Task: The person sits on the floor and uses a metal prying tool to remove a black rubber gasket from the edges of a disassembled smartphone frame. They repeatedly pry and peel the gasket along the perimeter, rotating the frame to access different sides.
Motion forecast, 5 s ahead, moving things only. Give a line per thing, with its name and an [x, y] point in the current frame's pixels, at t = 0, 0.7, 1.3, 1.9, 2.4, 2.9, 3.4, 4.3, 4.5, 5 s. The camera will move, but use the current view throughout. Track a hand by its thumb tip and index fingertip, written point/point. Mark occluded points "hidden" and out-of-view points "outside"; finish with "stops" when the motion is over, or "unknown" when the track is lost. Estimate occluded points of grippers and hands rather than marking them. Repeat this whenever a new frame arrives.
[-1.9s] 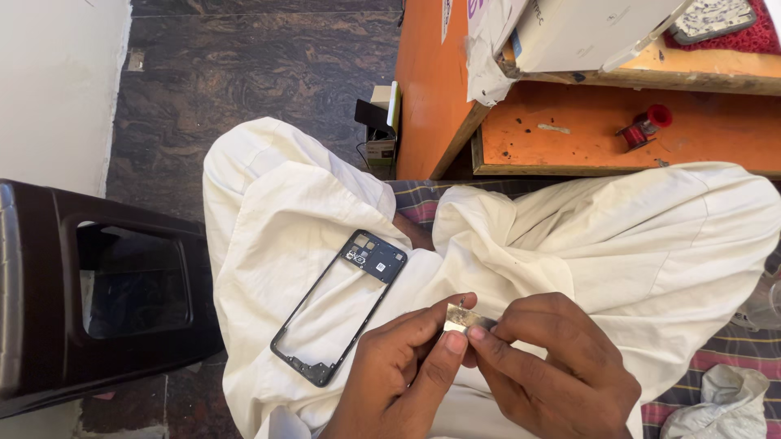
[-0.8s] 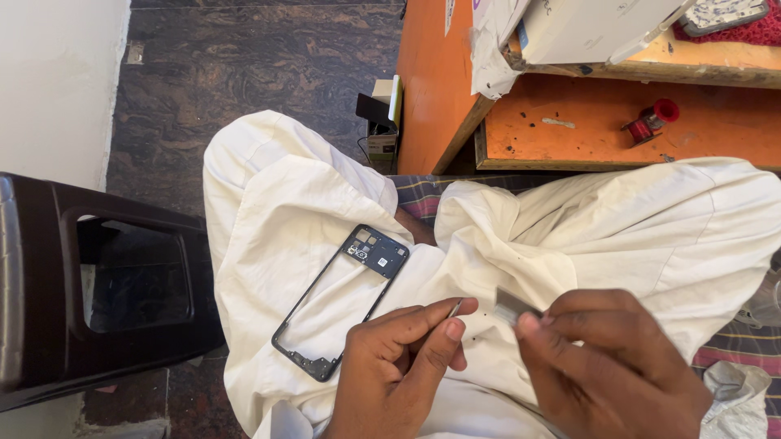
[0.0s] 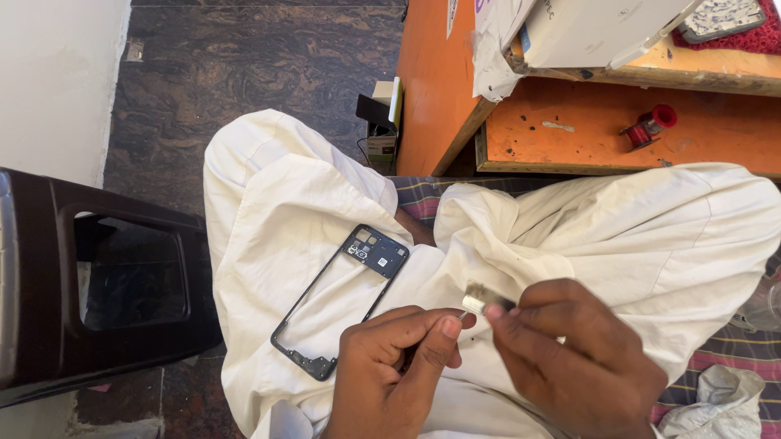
black smartphone frame: [339, 302] [339, 302] [339, 302] [339, 302] [351, 278] [388, 266] [380, 263] [393, 289] [395, 293] [398, 295]
flat metal blade: [488, 301] [528, 128] [515, 110] stops
metal tweezers: [461, 317] [440, 321] [402, 336] [444, 262] [441, 258] [462, 283] [468, 277] [498, 329] [501, 324] [517, 299]
left hand: [456, 322]/[471, 322] [457, 327]/[460, 318] [387, 286]/[395, 276] [349, 287]/[327, 255] [386, 311]/[379, 303] [419, 270]/[416, 275] [412, 275]/[416, 265] [418, 319]/[421, 289] [414, 321]/[408, 280] [356, 366]/[363, 326]
right hand: [484, 301]/[498, 305] [541, 161]/[555, 138] [411, 349]/[393, 317] [461, 294]/[454, 290] [443, 281]/[446, 286] [445, 308]/[437, 299] [436, 304]/[433, 305] [463, 355]/[457, 343] [464, 356]/[463, 341] [486, 336]/[476, 336]

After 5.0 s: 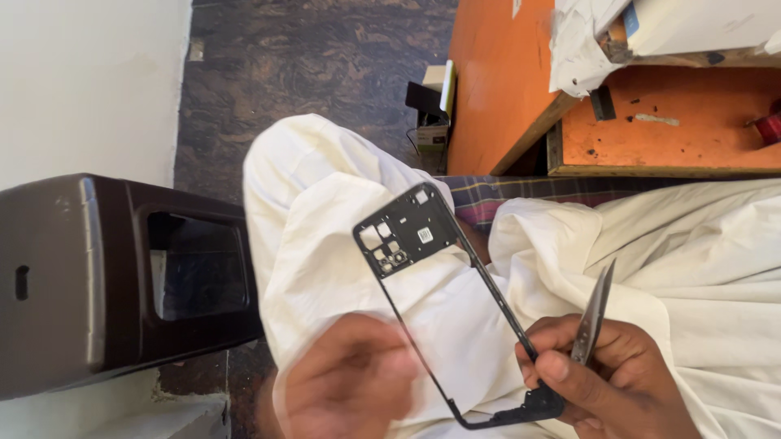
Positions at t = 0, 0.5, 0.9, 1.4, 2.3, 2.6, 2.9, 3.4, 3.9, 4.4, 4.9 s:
black smartphone frame: [454, 311] [418, 275] [404, 191] [413, 166] [414, 199] [421, 246] [420, 357] outside outside outside outside
metal tweezers: [592, 320] [553, 301] [585, 336] [584, 425] [571, 406] [568, 400] [564, 436] outside outside outside outside
left hand: [410, 393]/[417, 349] [471, 287]/[488, 267] [443, 248]/[444, 243] [462, 241]/[452, 230] [476, 264]/[471, 259] [486, 297]/[480, 288] [481, 400]/[472, 373] outside outside/[483, 424] outside/[471, 414] outside
right hand: [553, 359]/[541, 356] [521, 343]/[509, 339] [598, 363]/[578, 329] [594, 403]/[605, 435] [578, 410]/[561, 379] [566, 416]/[551, 371] outside/[533, 404] outside outside outside outside

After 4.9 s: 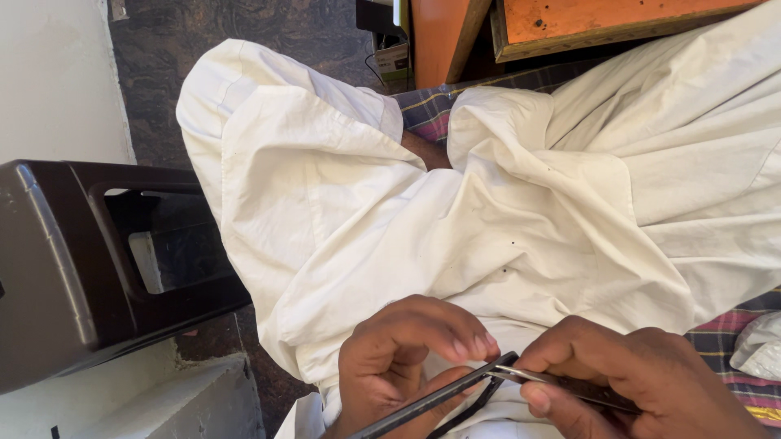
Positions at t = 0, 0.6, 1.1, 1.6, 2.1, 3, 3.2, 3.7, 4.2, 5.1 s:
black smartphone frame: [430, 406] [365, 403] [373, 404] [363, 406] [384, 412] [366, 413] [366, 411] [360, 408] stops
metal tweezers: [564, 387] [558, 363] [550, 364] [542, 371] [550, 376] [535, 360] [545, 347] [523, 333] [500, 341] [505, 352]
left hand: [477, 371]/[459, 352] [461, 357]/[453, 349] [469, 357]/[468, 344] [468, 361]/[467, 349] [472, 366]/[468, 357] [469, 365]/[464, 349] [471, 362]/[467, 351] [464, 356]/[465, 344] [466, 355]/[468, 341] [476, 358]/[477, 343]
right hand: [526, 397]/[528, 369] [523, 378]/[523, 353] [523, 383]/[520, 360] [511, 391]/[516, 378] [530, 397]/[534, 383] [535, 382]/[525, 359] [530, 363]/[525, 339] [518, 351]/[509, 331] [516, 340]/[504, 324] [538, 361]/[515, 336]

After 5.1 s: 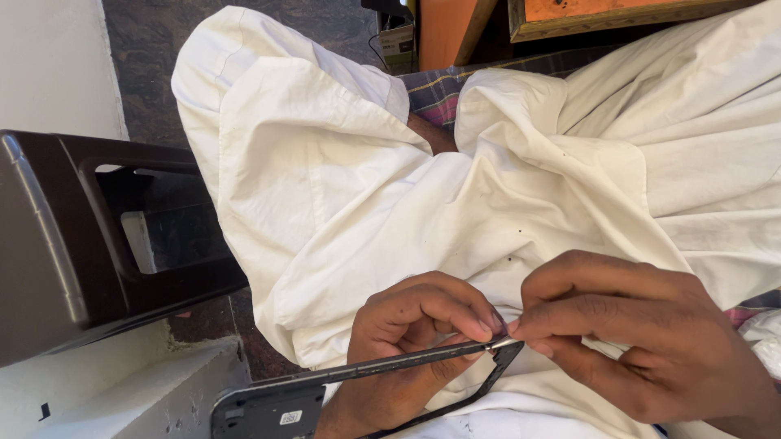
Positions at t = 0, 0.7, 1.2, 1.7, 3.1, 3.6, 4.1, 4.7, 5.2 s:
black smartphone frame: [364, 390] [429, 369] [439, 328] [443, 310] [424, 301] stops
metal tweezers: [506, 341] [536, 339] [528, 290] [517, 271] [486, 251] [490, 250] [469, 249] [450, 252] [450, 252]
left hand: [479, 347]/[480, 332] [459, 308]/[454, 306] [416, 251]/[448, 238] [436, 222]/[491, 185] [424, 183]/[469, 171] [426, 186]/[469, 170] [435, 189]/[476, 176] [428, 189]/[466, 174] [428, 189]/[466, 174]
right hand: [539, 352]/[518, 326] [514, 352]/[501, 323] [515, 308]/[503, 280] [484, 285]/[486, 240] [443, 268]/[450, 242] [449, 262]/[457, 238] [450, 259]/[455, 236] [458, 264]/[458, 246] [454, 266]/[454, 246]

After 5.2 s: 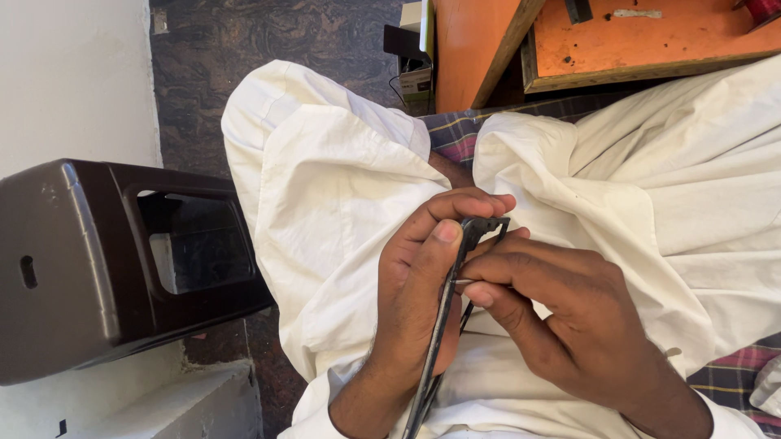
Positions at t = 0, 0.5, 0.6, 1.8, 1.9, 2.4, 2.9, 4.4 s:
metal tweezers: [470, 282] [489, 284] [496, 285] [490, 284] [497, 283] [493, 285] [504, 280] [447, 290]
left hand: [451, 224]/[486, 210] [446, 222]/[483, 212] [443, 224]/[479, 214] [443, 216]/[480, 204] [441, 217]/[483, 210] [438, 214]/[478, 204] [436, 213]/[478, 203] [424, 207]/[461, 199]
right hand: [474, 295]/[474, 276] [465, 295]/[470, 273] [462, 299]/[472, 270] [469, 293]/[468, 275] [456, 304]/[467, 266] [460, 296]/[468, 271] [472, 285]/[483, 263] [471, 306]/[457, 281]

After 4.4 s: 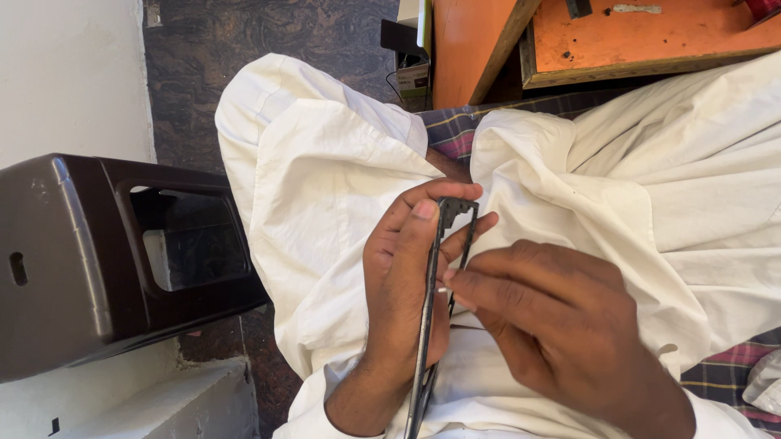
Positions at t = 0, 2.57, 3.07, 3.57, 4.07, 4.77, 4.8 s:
black smartphone frame: [436, 320] hidden [356, 276] stops
flat metal blade: [578, 9] [578, 9] [578, 9] hidden hidden [494, 247] [493, 248]
metal tweezers: [444, 287] hidden hidden [471, 224] [494, 229] [478, 251] [479, 252]
left hand: [422, 203]/[458, 195] [421, 29]/[439, 20] [486, 168]/[500, 155] [475, 236]/[491, 210] [484, 259]/[506, 230] [503, 257]/[513, 227] [501, 256]/[512, 227]

